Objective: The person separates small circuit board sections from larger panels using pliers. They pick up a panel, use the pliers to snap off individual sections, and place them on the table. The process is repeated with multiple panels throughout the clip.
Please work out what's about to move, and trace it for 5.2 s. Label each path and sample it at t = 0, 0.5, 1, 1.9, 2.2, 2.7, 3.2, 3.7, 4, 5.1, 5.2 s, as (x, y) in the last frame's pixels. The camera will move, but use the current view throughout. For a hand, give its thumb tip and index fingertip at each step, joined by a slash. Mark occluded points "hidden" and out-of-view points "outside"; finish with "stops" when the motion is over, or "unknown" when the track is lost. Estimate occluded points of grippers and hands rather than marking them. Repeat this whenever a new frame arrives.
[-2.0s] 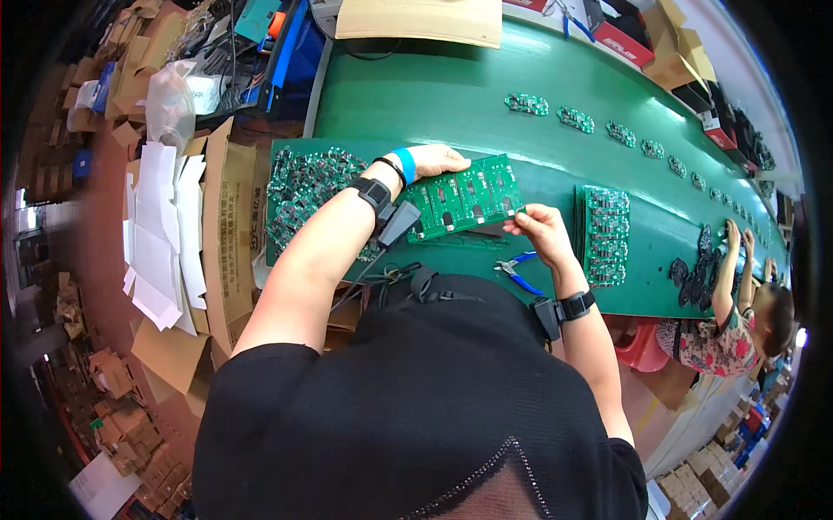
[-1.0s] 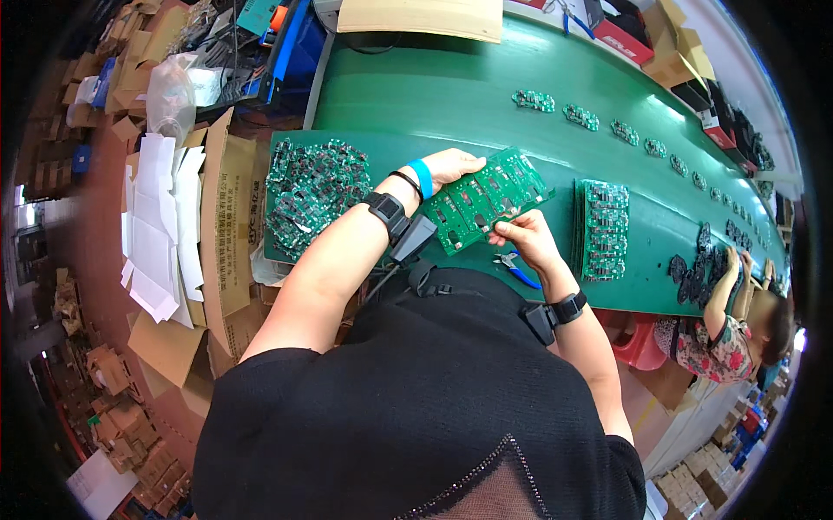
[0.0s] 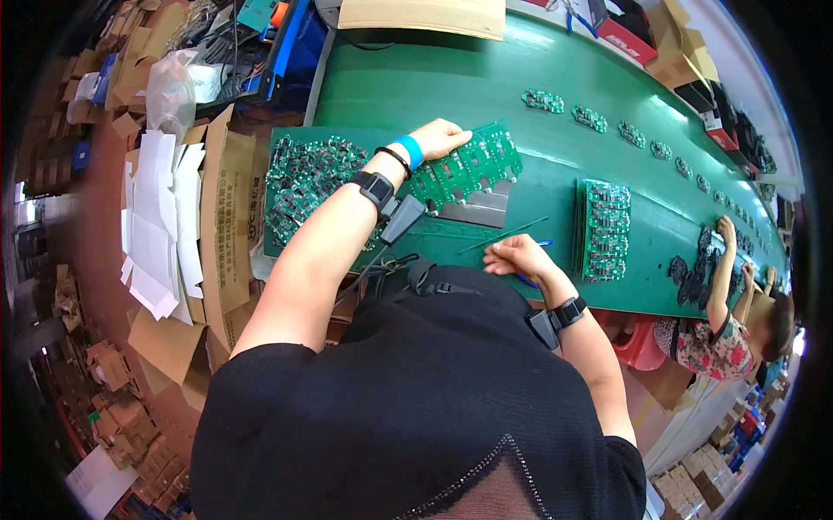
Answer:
green circuit board panel: (466, 166) (461, 184) (477, 181) hidden hidden hidden hidden hidden hidden hidden hidden
small green circuit board: hidden hidden hidden (465, 98) (504, 82) (527, 92) stops
small green circuit board: hidden hidden hidden (439, 128) (490, 113) (464, 90) (467, 76) stops
small green circuit board: hidden hidden hidden (494, 159) (510, 150) (507, 160) (500, 151) (391, 69) (390, 72) (408, 73) (408, 73)
small green circuit board: hidden hidden hidden (517, 190) (529, 195) (527, 203) (522, 197) (520, 214) (483, 199) (348, 156) (325, 162)
thin green panel edge strip: (504, 235) (482, 241) (482, 241) hidden hidden hidden hidden hidden hidden hidden hidden
left hand: (471, 136)/(463, 150) (478, 137)/(473, 164) (468, 180)/(467, 174) (445, 100)/(439, 103) (488, 88)/(478, 87) (441, 65)/(439, 74) (480, 121)/(477, 103) (389, 75)/(369, 65) (380, 82)/(361, 79) (360, 167)/(351, 137) (327, 177)/(321, 148)
right hand: (493, 246)/(487, 252) (507, 195)/(501, 179) (497, 186)/(499, 172) (497, 149)/(497, 142) (514, 150)/(513, 143) (512, 160)/(509, 152) (505, 151)/(502, 143) (491, 182)/(491, 172) (487, 200)/(488, 195) (522, 206)/(524, 194) (560, 216)/(563, 200)

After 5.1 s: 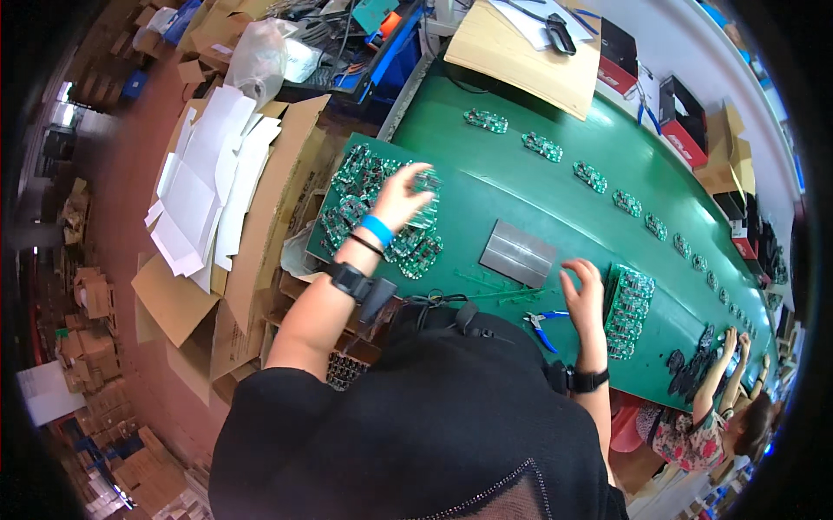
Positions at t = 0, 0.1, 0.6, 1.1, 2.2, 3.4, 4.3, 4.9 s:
green circuit board panel: (630, 312) (630, 312) (637, 304) (552, 274) (514, 233) (526, 248) stops
blue-handled cutting pliers: (540, 324) (540, 324) (540, 324) (540, 324) (584, 254) (571, 232) stops
small green circuit board: (424, 183) (398, 181) hidden hidden hidden hidden hidden hidden
left hand: (431, 198)/(432, 166) (396, 195)/(398, 166) (447, 203)/(450, 196) (535, 250)/(548, 238) (493, 202)/(515, 191) (503, 217)/(525, 205) stops
right hand: (563, 276)/(568, 266) (591, 293)/(598, 279) (614, 317)/(658, 300) (552, 282)/(549, 250) (584, 282)/(596, 240) (573, 259)/(591, 214) stops

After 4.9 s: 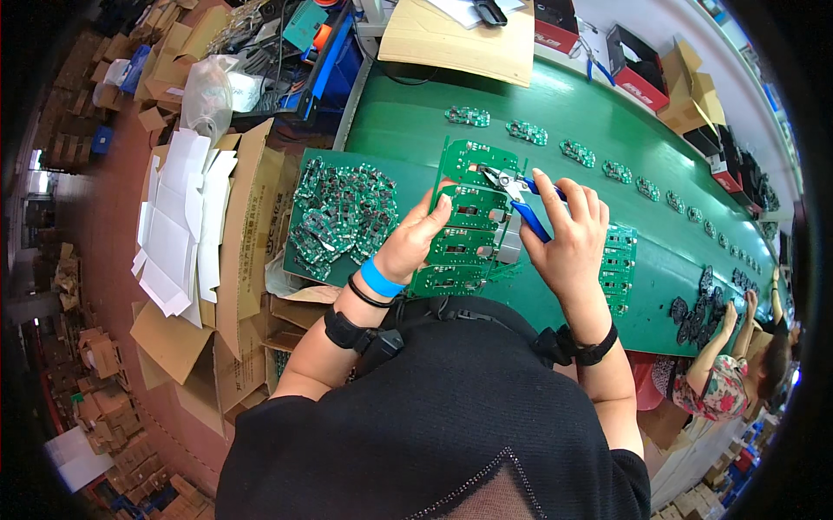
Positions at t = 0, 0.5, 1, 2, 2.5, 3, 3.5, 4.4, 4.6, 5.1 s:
green circuit board panel: (470, 218) (465, 219) (435, 219) (458, 205) (460, 202) (462, 207) (463, 212) (436, 195) (445, 192) (448, 189)
blue-handled cutting pliers: (518, 195) (517, 196) (521, 211) (500, 211) (501, 209) (502, 209) (507, 210) (538, 203) (497, 229) (490, 226)
left hand: (449, 195)/(472, 180) (442, 194)/(467, 177) (395, 177)/(455, 177) (419, 168)/(455, 156) (422, 168)/(455, 159) unknown
right hand: (531, 220)/(540, 174) (528, 222)/(534, 181) (531, 233)/(537, 196) (521, 236)/(520, 188) (518, 237)/(521, 186) (518, 239)/(522, 187) (528, 233)/(525, 187) (543, 230)/(551, 186) (519, 254)/(517, 202) (516, 251)/(506, 200)

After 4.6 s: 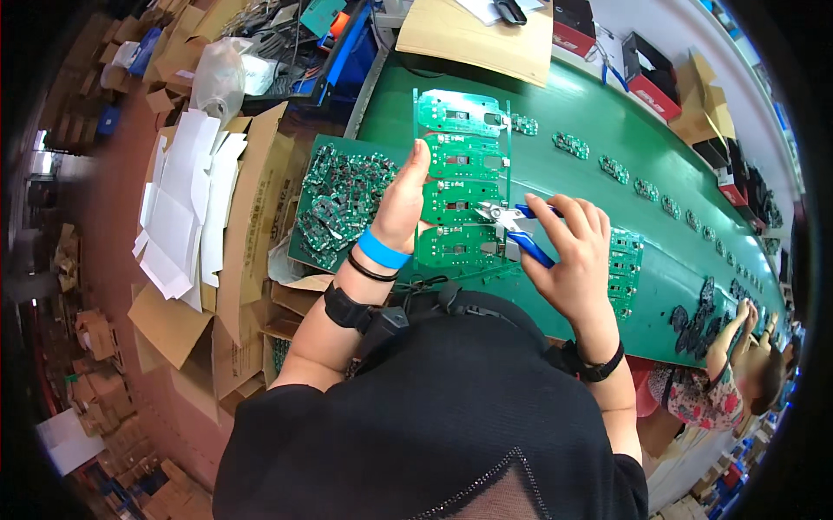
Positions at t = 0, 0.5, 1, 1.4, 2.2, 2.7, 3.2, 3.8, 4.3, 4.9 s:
green circuit board panel: (462, 183) (467, 180) (461, 180) (452, 193) (458, 160) stops
blue-handled cutting pliers: (513, 224) (506, 221) (521, 211) (533, 197) (502, 241) (501, 240) stops
left hand: (420, 138)/(468, 138) (430, 136)/(470, 129) (418, 137)/(463, 133) (406, 153)/(468, 156) (406, 116)/(465, 121) stops
right hand: (533, 250)/(535, 198) (529, 248)/(524, 195) (537, 235)/(540, 193) (543, 224)/(552, 185) (524, 266)/(521, 214) stops

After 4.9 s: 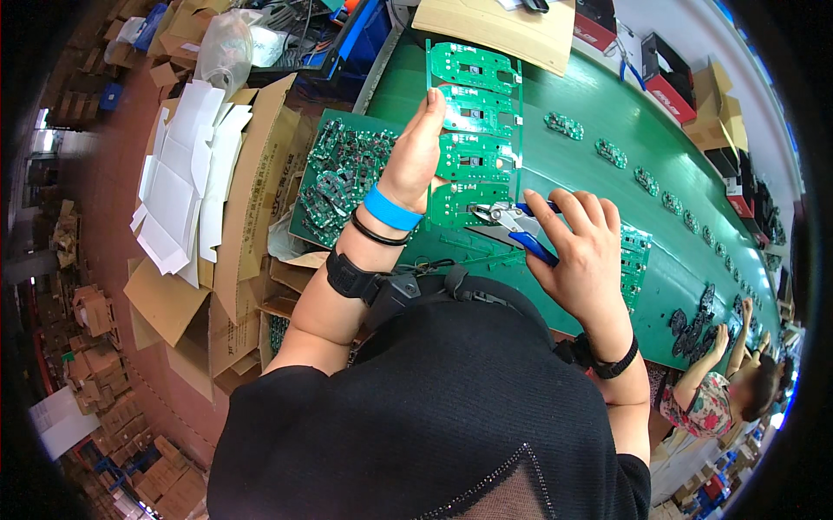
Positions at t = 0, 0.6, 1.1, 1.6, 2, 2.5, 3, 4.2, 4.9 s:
green circuit board panel: (475, 136) (473, 136) (468, 133) (460, 177) (453, 179) (463, 192) (484, 205) (523, 210) (521, 201)
blue-handled cutting pliers: (514, 221) (515, 220) (515, 217) (543, 184) (540, 244) (539, 276) stops
left hand: (428, 88)/(482, 97) (434, 88)/(480, 90) (423, 87)/(472, 91) (418, 131)/(483, 136) (414, 138)/(473, 142) (430, 143)/(484, 159) (452, 149)/(506, 174) (511, 204)/(519, 199) (514, 195)/(515, 186)
right hand: (538, 251)/(533, 195) (542, 252)/(532, 194) (536, 245)/(530, 196) (549, 210)/(560, 174) (544, 264)/(558, 230) (524, 269)/(522, 247) (520, 207)/(521, 202) (521, 255)/(526, 259) (537, 210)/(544, 191)

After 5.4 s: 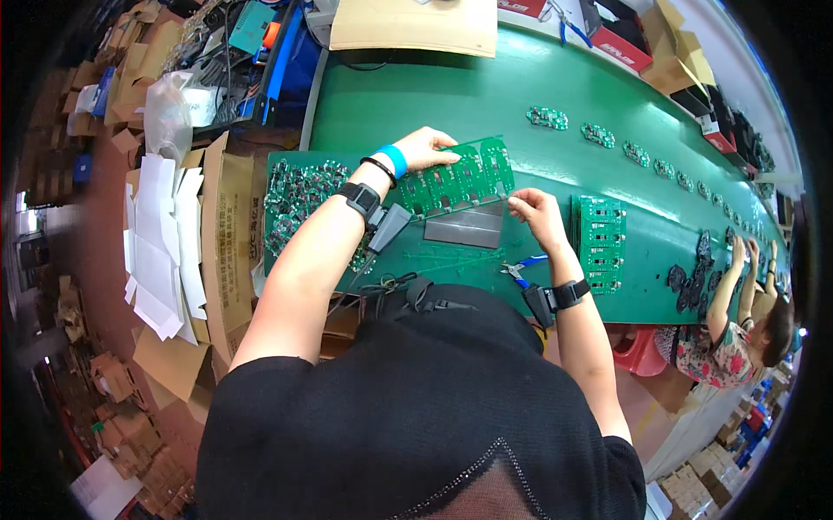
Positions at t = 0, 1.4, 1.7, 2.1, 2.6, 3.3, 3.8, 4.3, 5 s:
green circuit board panel: (456, 179) (468, 201) (464, 186) hidden hidden hidden hidden hidden hidden
small green circuit board: hidden hidden hidden (474, 108) (509, 109) stops
small green circuit board: hidden hidden hidden (460, 143) (474, 131) (445, 100) stops
small green circuit board: hidden hidden (485, 187) (492, 189) (504, 200) (455, 153) (381, 93) (374, 94) (374, 94)
small green circuit board: hidden hidden (503, 198) (505, 212) (518, 234) (492, 205) (497, 215) (503, 226) hidden
left hand: (459, 157)/(460, 157) (459, 211)/(459, 194) (457, 163)/(451, 160) (460, 115)/(458, 117) (472, 100)/(462, 106) (459, 164)/(465, 135) (382, 95)/(357, 90) (493, 238)/(499, 202) (306, 205)/(303, 199)
right hand: (510, 199)/(509, 201) (488, 208)/(494, 203) (488, 171)/(492, 162) (490, 177)/(490, 167) (502, 199)/(499, 189) (475, 167)/(481, 148) (514, 222)/(513, 221) (501, 196)/(506, 206) (587, 255)/(628, 225)

